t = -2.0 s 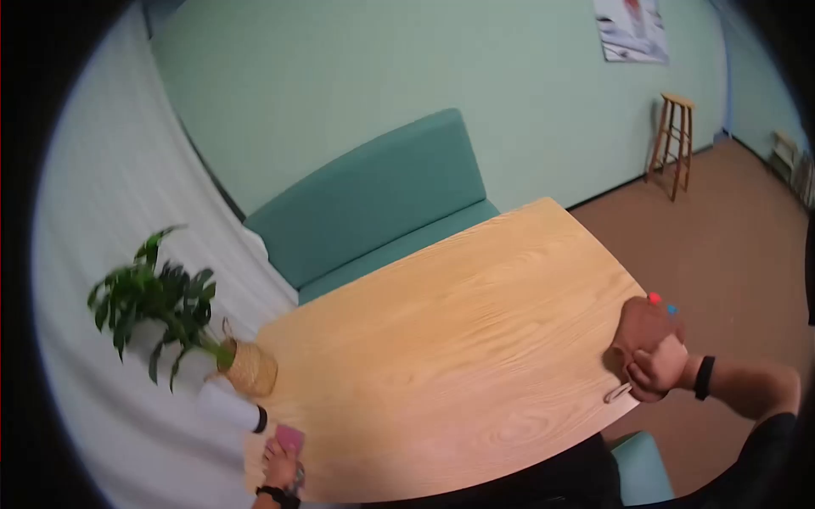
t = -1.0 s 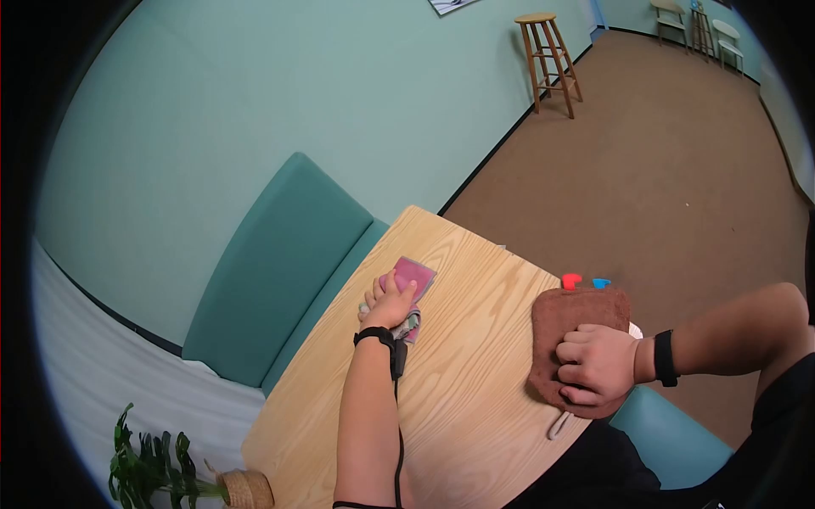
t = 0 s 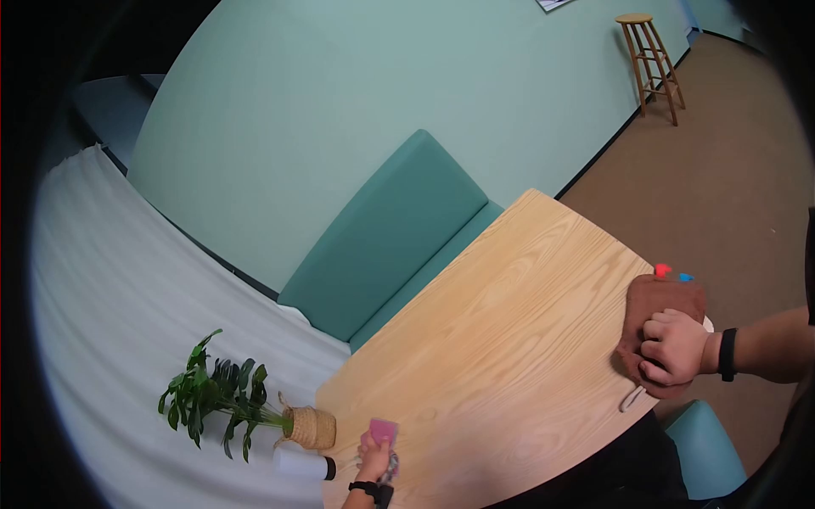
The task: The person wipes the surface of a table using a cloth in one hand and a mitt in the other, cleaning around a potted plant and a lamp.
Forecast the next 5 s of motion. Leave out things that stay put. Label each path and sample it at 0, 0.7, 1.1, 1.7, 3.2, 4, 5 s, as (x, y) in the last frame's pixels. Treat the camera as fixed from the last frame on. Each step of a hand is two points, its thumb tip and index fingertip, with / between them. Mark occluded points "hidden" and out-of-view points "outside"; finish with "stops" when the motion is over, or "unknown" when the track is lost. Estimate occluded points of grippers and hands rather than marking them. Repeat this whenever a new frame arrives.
pink and gray patterned cloth: (382, 445) (505, 353) (484, 306) (387, 417) (369, 473) (429, 410) (484, 257)
left hand: (387, 437)/(369, 428) (529, 350)/(508, 320) (501, 295)/(478, 280) (391, 409)/(373, 402) (375, 463)/(357, 456) (445, 402)/(423, 385) (502, 246)/(479, 240)

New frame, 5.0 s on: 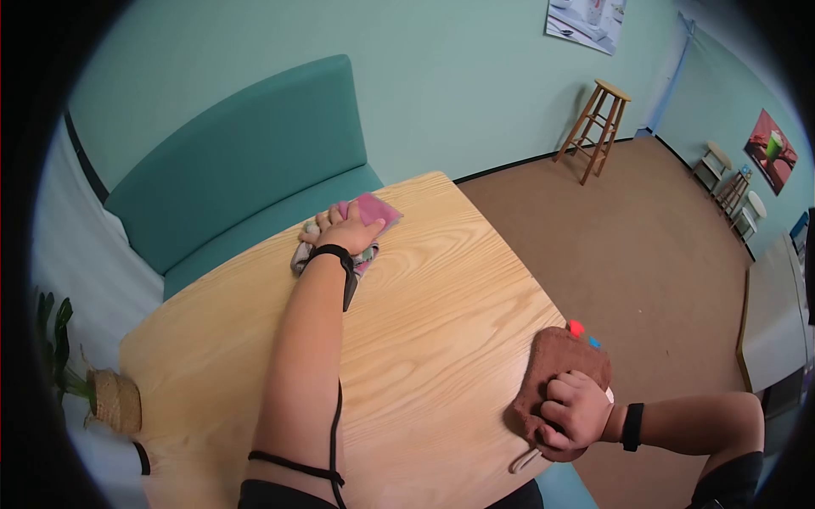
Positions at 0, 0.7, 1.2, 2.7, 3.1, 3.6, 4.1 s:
pink and gray patterned cloth: (353, 229) (194, 426) (184, 501) (186, 500) (195, 426) (176, 350) (216, 339)
brown mitt with red and blue tabs: (563, 387) (561, 399) (468, 430) (512, 423) (500, 460) (510, 458) (518, 461)
left hand: (382, 225)/(352, 204) (205, 423)/(179, 397) (189, 498)/(165, 478) (199, 499)/(169, 475) (215, 426)/(185, 394) (193, 340)/(169, 326) (248, 340)/(217, 310)
right hand: (542, 431)/(553, 416) (542, 433)/(552, 419) (431, 442)/(447, 434) (478, 434)/(488, 421) (478, 491)/(482, 477) (487, 498)/(496, 497) (491, 503)/(491, 489)

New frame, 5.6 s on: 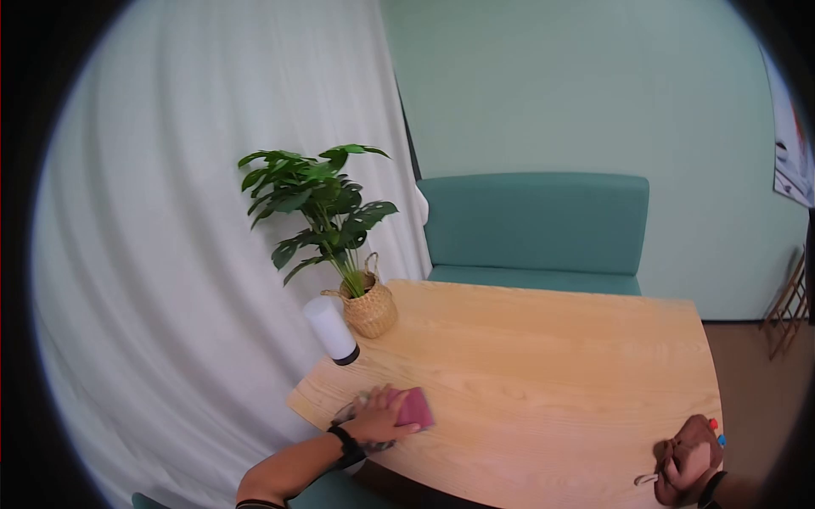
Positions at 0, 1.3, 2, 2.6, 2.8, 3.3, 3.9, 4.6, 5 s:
pink and gray patterned cloth: (392, 415) (500, 316) (502, 315) (433, 380) (437, 412) (490, 382) (511, 374) (584, 347) (543, 347)
brown mitt with red and blue tabs: (688, 458) (664, 345) (656, 451) (699, 476) stops
left hand: (419, 429)/(404, 391) (519, 319)/(500, 297) (520, 320)/(502, 297) (455, 390)/(441, 356) (459, 431)/(450, 388) (514, 399)/(506, 360) (533, 393)/(524, 354) (610, 362)/(595, 330) (568, 359)/(550, 327)
right hand: (665, 458)/(672, 448) (647, 333)/(654, 339) (625, 463)/(628, 450) (679, 484)/(685, 482) stops

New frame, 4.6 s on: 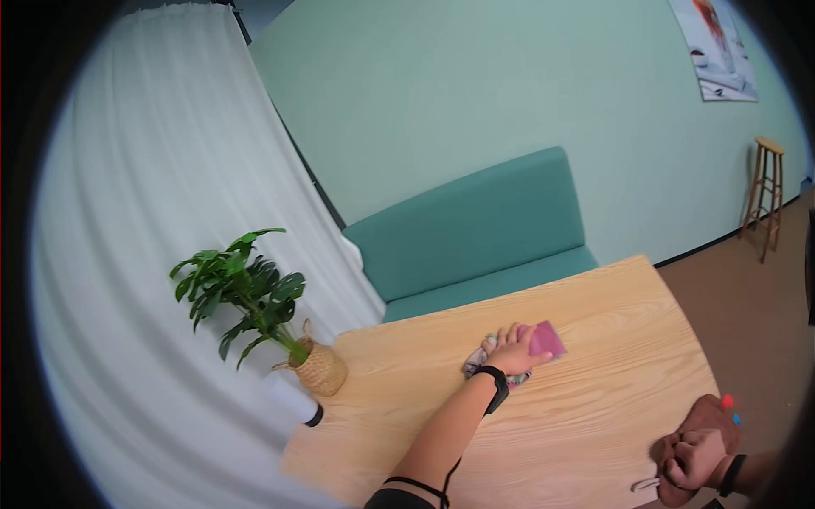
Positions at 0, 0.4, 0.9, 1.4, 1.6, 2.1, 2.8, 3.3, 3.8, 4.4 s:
pink and gray patterned cloth: (522, 350) (481, 362) (378, 436) (401, 401) (409, 387) (412, 377) (401, 435) (415, 362) (422, 417) (432, 385)
left hand: (553, 358)/(531, 328) (508, 367)/(485, 339) (402, 441)/(382, 412) unknown

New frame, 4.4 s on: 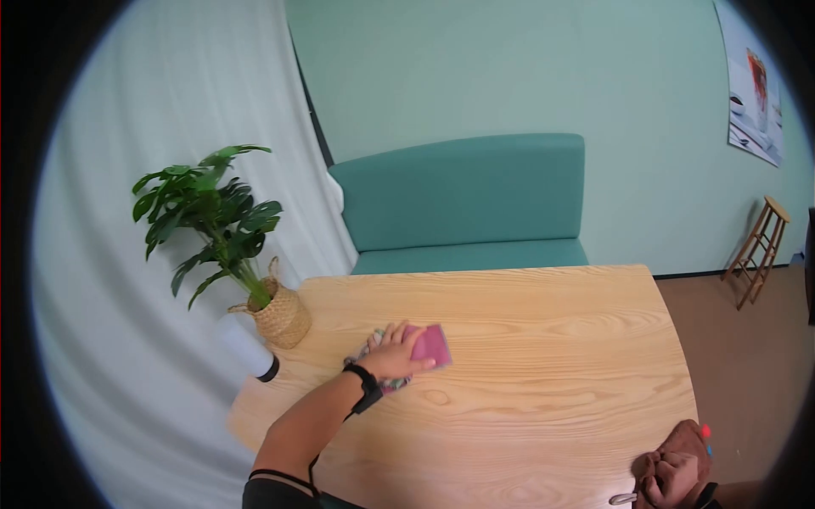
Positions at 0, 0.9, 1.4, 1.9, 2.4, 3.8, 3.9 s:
pink and gray patterned cloth: (409, 355) (415, 430) (504, 372) (615, 283) (650, 375) (395, 324) (398, 307)
left hand: (434, 364)/(420, 330) (442, 455)/(441, 406) (524, 396)/(521, 348) (636, 295)/(619, 263) (669, 403)/(671, 357) (419, 330)/(400, 302) (423, 307)/(400, 284)

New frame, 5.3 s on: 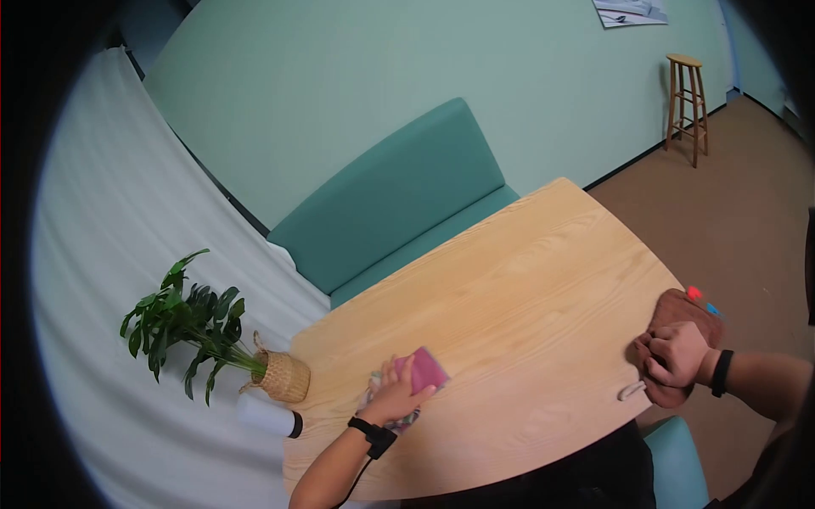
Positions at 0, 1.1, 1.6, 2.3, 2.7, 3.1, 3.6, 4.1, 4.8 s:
pink and gray patterned cloth: (407, 386) (359, 453) (504, 328) (344, 397) (437, 380) (468, 329) (355, 366) (377, 386) (518, 315)
left hand: (436, 391)/(410, 357) (380, 452)/(352, 426) (537, 334)/(513, 295) (363, 385)/(336, 377) (470, 388)/(445, 352) (503, 331)/(478, 298) (374, 354)/(347, 346) (401, 382)/(375, 362) (555, 318)/(528, 283)

